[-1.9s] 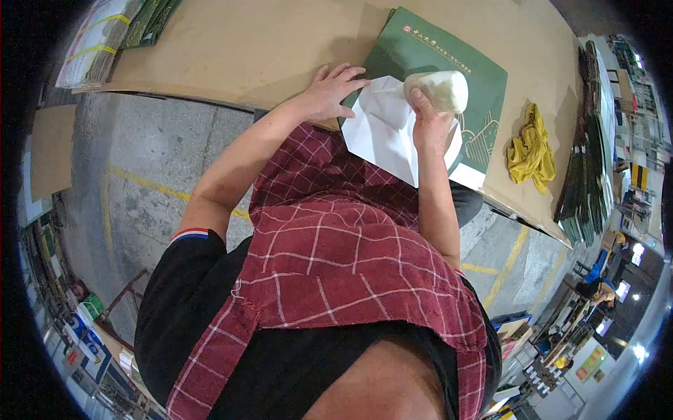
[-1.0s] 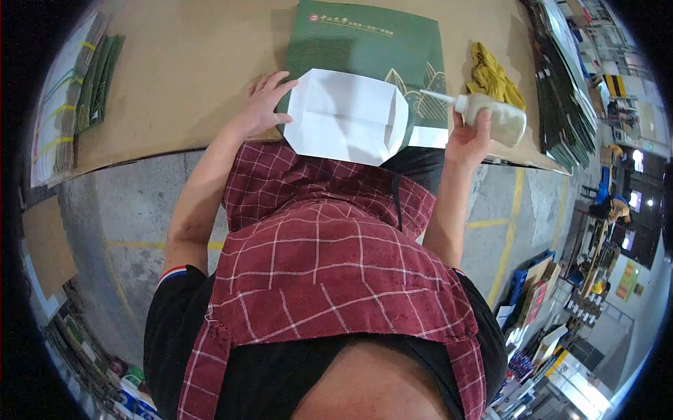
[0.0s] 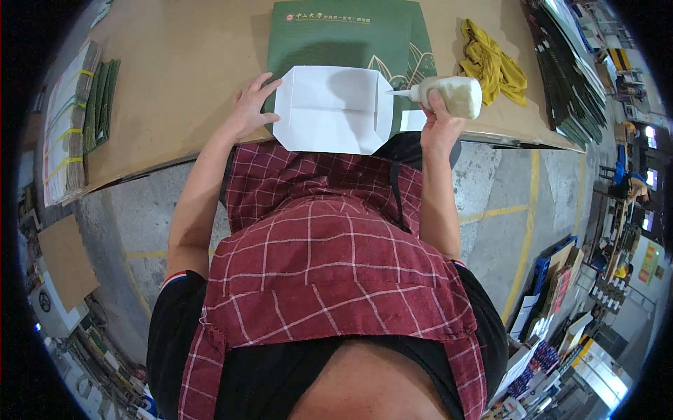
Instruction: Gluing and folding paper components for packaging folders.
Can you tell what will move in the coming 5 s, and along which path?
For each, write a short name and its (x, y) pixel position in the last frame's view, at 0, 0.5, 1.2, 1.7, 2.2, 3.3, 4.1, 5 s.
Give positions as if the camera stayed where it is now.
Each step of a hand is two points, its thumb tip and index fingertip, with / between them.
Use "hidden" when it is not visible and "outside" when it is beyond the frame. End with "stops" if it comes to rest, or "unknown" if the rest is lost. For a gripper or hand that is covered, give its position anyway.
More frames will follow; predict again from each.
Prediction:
white glue squeeze bottle: (448, 96) (446, 93) (479, 111) (317, 98) (302, 98) (346, 125) (410, 146) (442, 152)
green paper bag with gold print: (336, 71) (335, 71) (334, 71) (337, 63) (334, 62) (334, 78) (336, 85) (333, 85)
left hand: (275, 120)/(279, 81) (274, 121)/(278, 82) (265, 120)/(271, 84) (274, 111)/(286, 86) (275, 110)/(286, 87) (271, 109)/(284, 86) (266, 109)/(280, 85) (263, 110)/(277, 85)
right hand: (432, 92)/(449, 83) (427, 89)/(445, 80) (498, 119)/(480, 93) (303, 108)/(314, 92) (289, 112)/(302, 95) (328, 135)/(344, 119) (392, 145)/(405, 134) (437, 145)/(448, 136)

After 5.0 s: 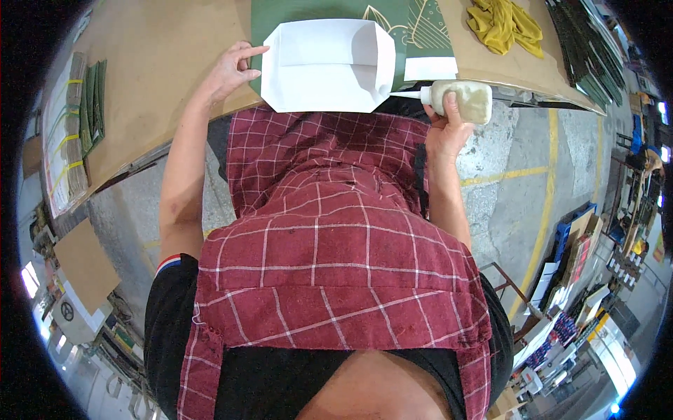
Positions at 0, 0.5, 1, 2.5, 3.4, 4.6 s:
white glue squeeze bottle: (459, 101) (436, 105) (472, 105) (522, 46) stops
left hand: (256, 75)/(268, 48) (257, 73)/(268, 47) (256, 75)/(268, 48) (265, 65)/(274, 36) (260, 84)/(283, 69) (268, 111)/(277, 73)
right hand: (451, 94)/(463, 86) (427, 101)/(437, 92) (466, 99)/(472, 91) (401, 61)/(401, 49) (411, 85)/(385, 67) (399, 98)/(388, 80)

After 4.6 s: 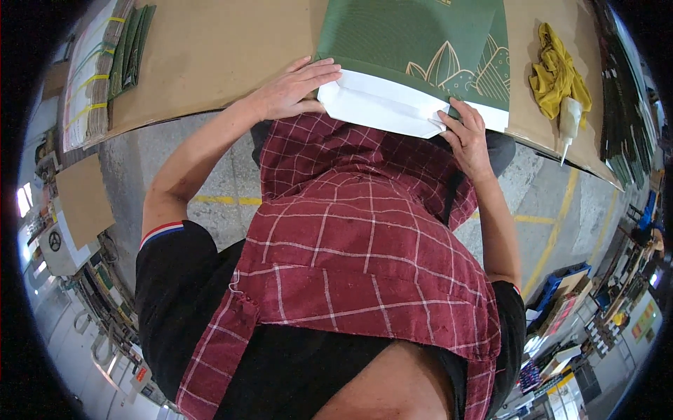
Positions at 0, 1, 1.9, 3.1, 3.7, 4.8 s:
green paper bag with gold print: (404, 50) (402, 46) (404, 39) (407, 40) (404, 39) (302, 11)
left hand: (320, 108)/(340, 73) (317, 94)/(323, 82) (356, 85)/(342, 44) (355, 81)/(360, 54) (375, 123)/(403, 85) (186, 28)/(163, 17)
right hand: (447, 132)/(443, 113) (447, 132)/(444, 114) (437, 112)/(448, 110) (431, 104)/(458, 92) (480, 95)/(505, 84) (371, 36)/(380, 22)

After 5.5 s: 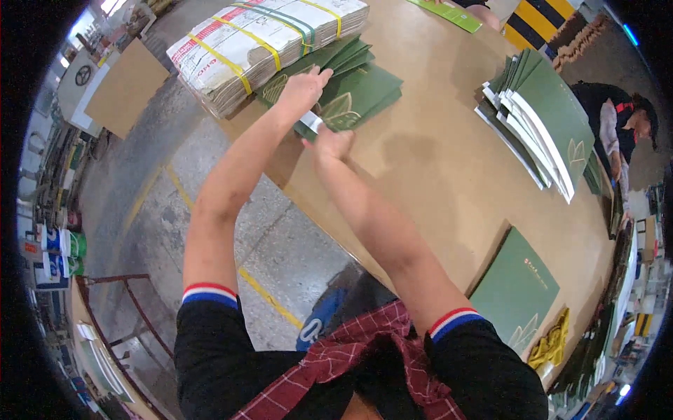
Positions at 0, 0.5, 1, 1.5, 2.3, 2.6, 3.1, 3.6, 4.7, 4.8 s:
green paper bag with gold print: (352, 99) (348, 83) hidden hidden hidden hidden hidden hidden hidden hidden
green paper bag with gold print: (515, 289) (515, 289) (489, 302) (476, 292) (488, 321) (481, 318) (469, 323) (466, 333) (441, 309) (438, 307)
green paper bag with gold print: hidden hidden hidden (494, 254) (527, 275) stops
left hand: (316, 84)/(326, 73) (330, 100)/(338, 87) (448, 333)/(471, 309) (435, 357)/(462, 332) (449, 352)/(475, 340) (438, 352)/(468, 350) (427, 347)/(453, 339) (426, 344)/(441, 331) (445, 323)/(445, 309) (445, 322)/(450, 304)
right hand: (319, 123)/(327, 119) (315, 106)/(311, 102) (540, 242)/(546, 234) (519, 262)/(527, 251) (537, 256)/(541, 254) (527, 260)/(527, 252) (508, 256)/(510, 252) (478, 269)/(483, 265) (485, 275)/(490, 274) (479, 270)/(486, 272)

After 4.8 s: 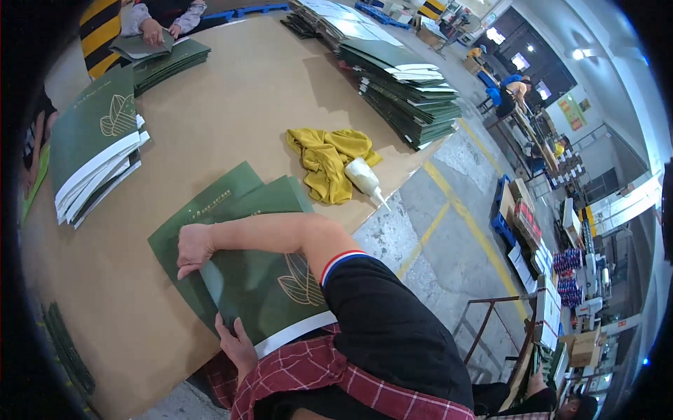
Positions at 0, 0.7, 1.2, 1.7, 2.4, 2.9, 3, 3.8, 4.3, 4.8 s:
green paper bag with gold print: (261, 281) (266, 273) (250, 285) (245, 281) (247, 283) (247, 282) (247, 279) (246, 279) (250, 276) (236, 257)
left hand: (236, 320)/(218, 312) (263, 293)/(240, 267) (244, 304)/(219, 283) (236, 303)/(210, 285) (241, 301)/(215, 281) (236, 316)/(220, 296) (236, 337)/(229, 318) (237, 346)/(230, 332) (250, 311)/(223, 298) (286, 279)/(273, 255)
right hand: (185, 278)/(195, 261) (173, 240)/(168, 216) (255, 216)/(260, 199) (242, 185)/(251, 181) (286, 277)/(277, 250) (337, 292)/(308, 283) (336, 291)/(309, 283) (324, 284)/(308, 276) (303, 270)/(309, 260) (315, 220)/(315, 211)

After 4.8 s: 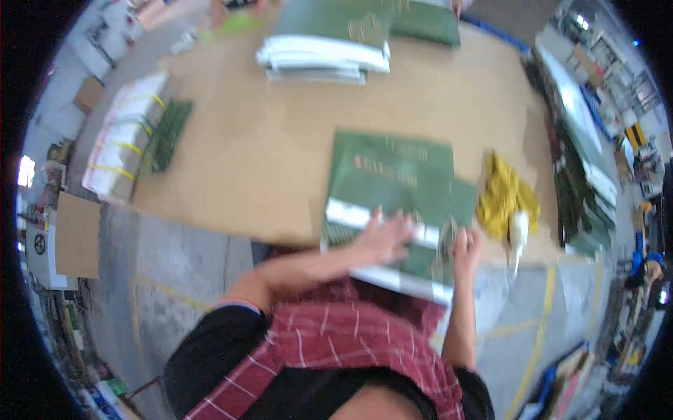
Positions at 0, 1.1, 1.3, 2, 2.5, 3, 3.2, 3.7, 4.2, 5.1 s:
green paper bag with gold print: (387, 205) (387, 205) (386, 207) (385, 203) (385, 204) (388, 198) (389, 209) (390, 209) (400, 207) (413, 205)
yellow cloth rag: (505, 196) (508, 194) (501, 203) (494, 201) (522, 201) (519, 208) stops
left hand: (407, 253)/(415, 228) (401, 251)/(412, 228) (399, 253)/(411, 230) (399, 251)/(411, 229) (399, 252)/(412, 230) (394, 244)/(404, 226) (374, 249)/(391, 234) (364, 244)/(379, 225) (335, 241)/(332, 230) (338, 253)/(347, 247)
right hand: (464, 232)/(469, 227) (542, 203)/(516, 181) (536, 213)/(514, 189) (532, 201)/(530, 199) (486, 200)/(497, 193) (409, 236)/(409, 214) (400, 234)/(408, 212) (402, 243)/(410, 220) (382, 255)/(376, 239) (359, 255)/(363, 242)

